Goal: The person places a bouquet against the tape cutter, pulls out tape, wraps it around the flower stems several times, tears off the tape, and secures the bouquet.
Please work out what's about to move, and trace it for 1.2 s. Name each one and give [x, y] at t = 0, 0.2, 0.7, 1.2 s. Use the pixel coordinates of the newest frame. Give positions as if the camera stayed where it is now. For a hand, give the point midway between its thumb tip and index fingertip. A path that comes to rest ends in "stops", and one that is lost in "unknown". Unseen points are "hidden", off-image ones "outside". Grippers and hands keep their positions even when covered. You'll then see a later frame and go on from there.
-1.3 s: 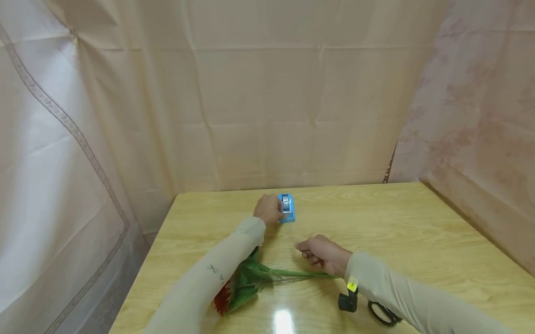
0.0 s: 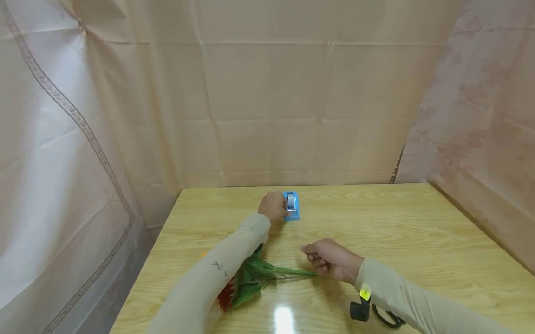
right hand: [306, 251] [307, 252] [304, 257] [308, 262]

